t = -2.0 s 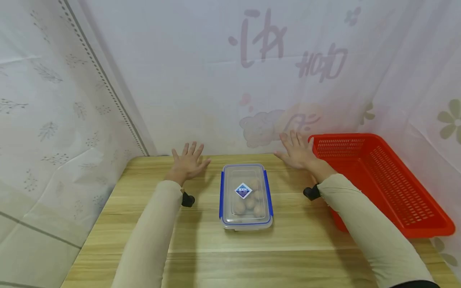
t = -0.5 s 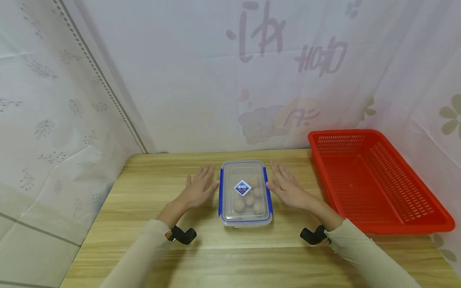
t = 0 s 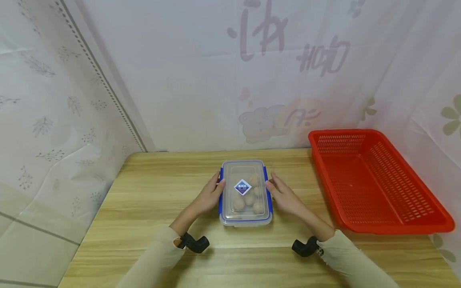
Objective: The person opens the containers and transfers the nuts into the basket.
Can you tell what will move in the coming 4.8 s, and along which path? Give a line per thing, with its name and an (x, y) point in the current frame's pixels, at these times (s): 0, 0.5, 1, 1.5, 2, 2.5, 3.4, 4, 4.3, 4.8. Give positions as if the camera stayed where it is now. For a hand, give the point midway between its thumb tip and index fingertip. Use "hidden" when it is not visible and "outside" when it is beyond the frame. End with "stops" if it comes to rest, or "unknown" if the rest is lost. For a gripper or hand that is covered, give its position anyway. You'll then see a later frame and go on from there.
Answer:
left hand: (218, 175) (215, 175) (215, 175) (215, 175) (215, 175) (215, 175) (214, 175) (214, 183) (214, 184) (211, 182)
right hand: (264, 177) (260, 179) (262, 182) (263, 182) (265, 183) (257, 179) (255, 181) (253, 181) (253, 181) (258, 184)

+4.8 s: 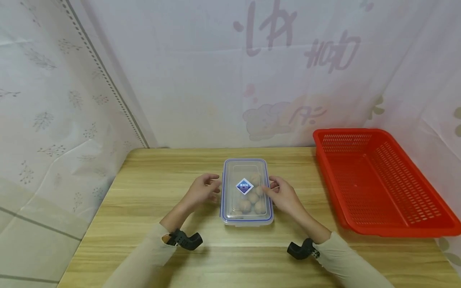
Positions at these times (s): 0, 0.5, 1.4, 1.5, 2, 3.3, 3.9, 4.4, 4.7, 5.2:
clear plastic lid with blue seal: (246, 190) (247, 190) (247, 182) (248, 179) (247, 165) (197, 167) (178, 181) (174, 189) (172, 192) (173, 196)
left hand: (214, 180) (219, 186) (218, 173) (219, 171) (214, 159) (170, 159) (150, 176) (145, 186) (145, 190) (145, 193)
right hand: (261, 183) (261, 187) (263, 175) (263, 172) (266, 161) (218, 155) (196, 170) (193, 185) (190, 191) (192, 195)

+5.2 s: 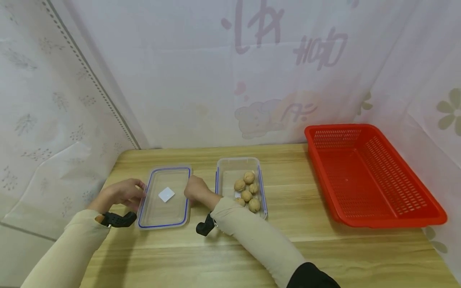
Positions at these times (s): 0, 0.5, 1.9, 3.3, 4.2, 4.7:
left hand: (137, 195) (138, 197) (136, 183) (190, 172) (212, 185) (212, 186)
right hand: (185, 195) (185, 189) (188, 166) (235, 159) (236, 174) (233, 180)

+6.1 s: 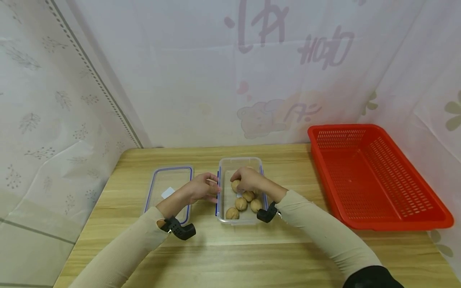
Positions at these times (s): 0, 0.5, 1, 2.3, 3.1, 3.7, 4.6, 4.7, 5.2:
walnut: (236, 186) (234, 179) (243, 166) (322, 130) (325, 151) (323, 151) stops
right hand: (229, 187) (226, 180) (234, 165) (317, 129) (322, 149) (317, 151) (321, 145) (321, 143) (323, 138)

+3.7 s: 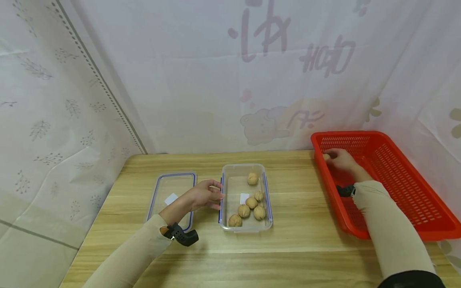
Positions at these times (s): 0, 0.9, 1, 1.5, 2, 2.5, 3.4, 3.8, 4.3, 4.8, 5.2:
walnut: (253, 178) (253, 178) (253, 178) (253, 178) (253, 178) (253, 178) (253, 178) (251, 179) (248, 180) (245, 180) (242, 182)
right hand: (321, 157) (324, 151) (325, 149) (326, 144) (312, 149) (292, 154) (249, 168) (236, 169) (236, 177) (239, 182) (236, 182)

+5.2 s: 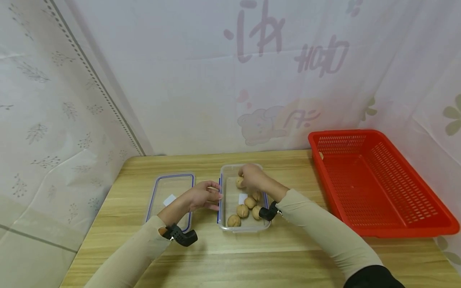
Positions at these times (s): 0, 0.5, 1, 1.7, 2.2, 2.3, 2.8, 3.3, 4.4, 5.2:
walnut: (241, 182) (241, 183) (238, 184) (237, 178) (246, 170) (250, 166) (277, 145) (313, 134) (330, 151) (329, 153)
right hand: (234, 182) (232, 185) (230, 186) (229, 180) (237, 171) (241, 168) (269, 147) (304, 135) (325, 150) (324, 153)

